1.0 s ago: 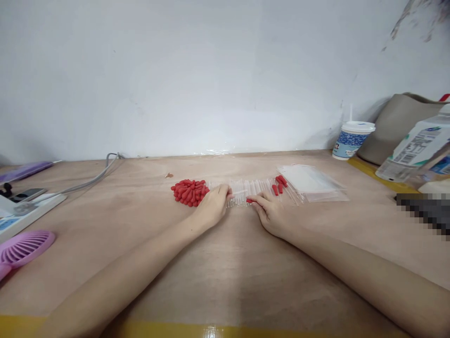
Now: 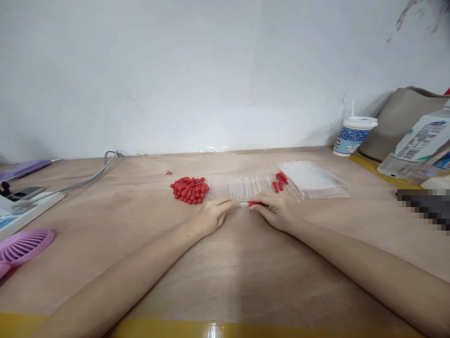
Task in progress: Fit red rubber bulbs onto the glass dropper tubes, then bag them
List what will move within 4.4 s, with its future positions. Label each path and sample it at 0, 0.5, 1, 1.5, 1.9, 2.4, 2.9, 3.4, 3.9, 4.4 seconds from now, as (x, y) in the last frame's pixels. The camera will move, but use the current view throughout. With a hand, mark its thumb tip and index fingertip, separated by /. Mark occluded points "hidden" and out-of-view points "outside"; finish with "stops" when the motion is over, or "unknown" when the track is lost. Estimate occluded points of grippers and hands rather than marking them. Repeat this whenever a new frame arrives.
red rubber bulb: (253, 204) (253, 207) (253, 202) (253, 207) (251, 208) (252, 207) (252, 204) (288, 156) (288, 166) hidden
glass dropper tube: (237, 204) (238, 206) (237, 204) (237, 207) (236, 208) (237, 209) (237, 207) (288, 177) (293, 183) hidden
left hand: (228, 207)/(241, 203) (226, 209)/(241, 206) (231, 208)/(239, 202) (231, 209)/(242, 206) (232, 210)/(243, 207) (234, 210)/(242, 207) (236, 211)/(243, 205) stops
right hand: (254, 205)/(247, 205) (253, 210)/(246, 210) (254, 205)/(248, 203) (251, 211)/(246, 210) (247, 212)/(243, 211) (251, 212)/(245, 208) (250, 208)/(245, 206) (277, 160)/(284, 161) (279, 172)/(284, 170) (284, 186)/(283, 187)

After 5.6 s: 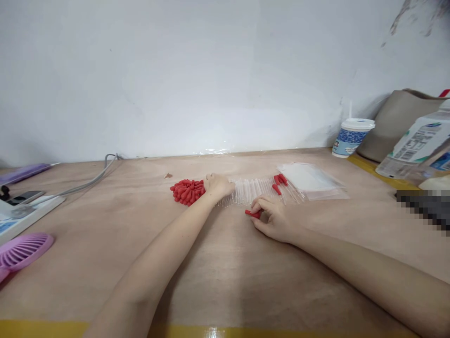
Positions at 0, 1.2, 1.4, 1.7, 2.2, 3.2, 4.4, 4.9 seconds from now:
red rubber bulb: (252, 214) (255, 203) (255, 203) (254, 204) (255, 208) (255, 206) (255, 208) (279, 158)
glass dropper tube: hidden (232, 191) (233, 202) (237, 205) (238, 209) (238, 208) (238, 209) (279, 181)
left hand: (231, 183)/(224, 183) (236, 189)/(236, 190) (230, 205)/(231, 205) (234, 209)/(235, 209) (236, 212)/(238, 213) (235, 212)/(238, 209) (237, 210)/(238, 212) (235, 208)/(238, 200)
right hand: (256, 219)/(254, 218) (255, 207)/(251, 203) (255, 205)/(247, 200) (254, 207)/(246, 204) (252, 212)/(247, 210) (255, 208)/(249, 206) (252, 211)/(249, 211) (274, 163)/(276, 161)

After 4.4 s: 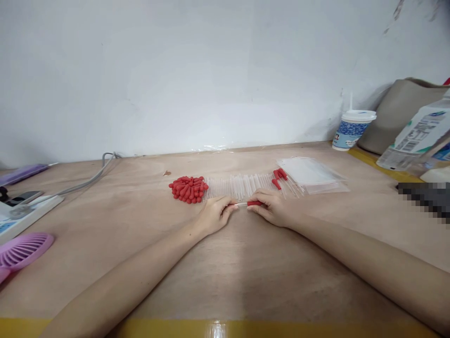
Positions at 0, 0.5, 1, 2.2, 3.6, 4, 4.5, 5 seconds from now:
red rubber bulb: (254, 203) (279, 152) (286, 161) hidden hidden hidden hidden hidden
glass dropper tube: (237, 205) (278, 176) (286, 180) hidden hidden hidden hidden hidden
red rubber bulb: (276, 184) (276, 184) (276, 184) (260, 194) (254, 195) (253, 200) (253, 203) (255, 200)
left hand: (237, 206)/(238, 207) (235, 204)/(237, 195) (236, 204)/(238, 204) (236, 178)/(226, 180) (235, 200)/(241, 198) (236, 203)/(243, 200) (238, 207)/(245, 205) (236, 206)/(241, 198)
right hand: (251, 206)/(248, 206) (273, 157)/(275, 155) (278, 166)/(283, 162) (259, 198)/(251, 195) (256, 197)/(248, 195) (252, 205)/(245, 199) (255, 205)/(246, 204) (254, 203)/(249, 202)

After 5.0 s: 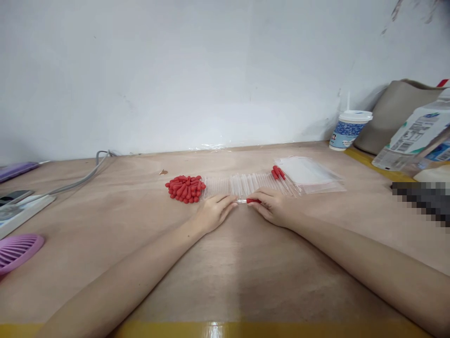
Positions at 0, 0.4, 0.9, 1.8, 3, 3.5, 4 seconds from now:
red rubber bulb: (252, 200) (255, 200) (254, 203) (270, 170) hidden hidden hidden
glass dropper tube: (236, 202) (238, 202) (238, 204) (249, 186) hidden hidden hidden
glass dropper tube: hidden hidden hidden hidden hidden (281, 189) (290, 198)
left hand: (234, 206)/(239, 198) (231, 206)/(236, 202) (232, 208)/(237, 203) (234, 205)/(238, 193) (236, 206)/(239, 206) (236, 206)/(238, 208) (232, 202)/(231, 202)
right hand: (252, 203)/(247, 202) (255, 203)/(251, 202) (252, 206)/(248, 205) (263, 173)/(263, 164) (284, 183)/(281, 186) (280, 184)/(286, 185) (285, 196)/(291, 197)

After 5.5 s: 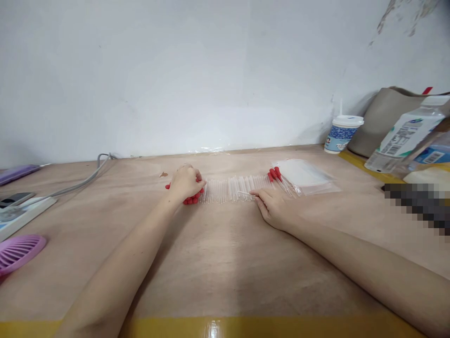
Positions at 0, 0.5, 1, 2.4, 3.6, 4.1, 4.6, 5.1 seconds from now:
glass dropper tube: (247, 193) (250, 195) (249, 197) (248, 205) (248, 206) (248, 204) (289, 177) (287, 186)
red rubber bulb: hidden (234, 200) (233, 199) (232, 206) (233, 207) (233, 204) (281, 164) (279, 175)
right hand: (259, 198)/(251, 195) (255, 198)/(249, 196) (254, 201)/(248, 198) (255, 206)/(252, 208) (251, 206)/(251, 210) (254, 204)/(256, 208) (286, 176)/(288, 181) (280, 179)/(284, 181)

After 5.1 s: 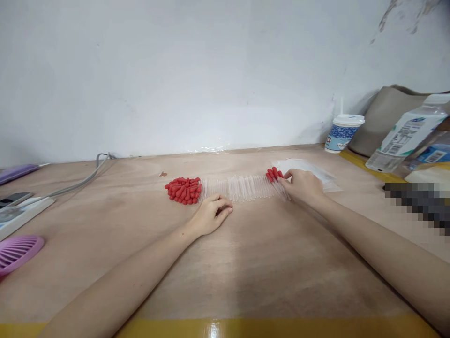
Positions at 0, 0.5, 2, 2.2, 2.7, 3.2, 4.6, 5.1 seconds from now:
glass dropper tube: hidden (272, 189) (242, 204) (241, 208) (248, 206) (250, 202) (248, 209) (247, 211)
red rubber bulb: hidden hidden (199, 184) (199, 183) (226, 199) (224, 210) (230, 210) (230, 211)
left hand: (231, 209)/(234, 210) (232, 209)/(235, 209) (203, 186)/(198, 188) (203, 185)/(197, 188) (221, 200)/(221, 200) (231, 209)/(234, 210) (236, 214)/(238, 212) (237, 216)/(237, 214)
right hand: (281, 179)/(284, 181) (276, 186)/(277, 190) (255, 203)/(259, 204) (247, 210)/(252, 205) (253, 205)/(257, 207) (256, 204)/(250, 203) (255, 209)/(252, 212) (249, 210)/(248, 214)

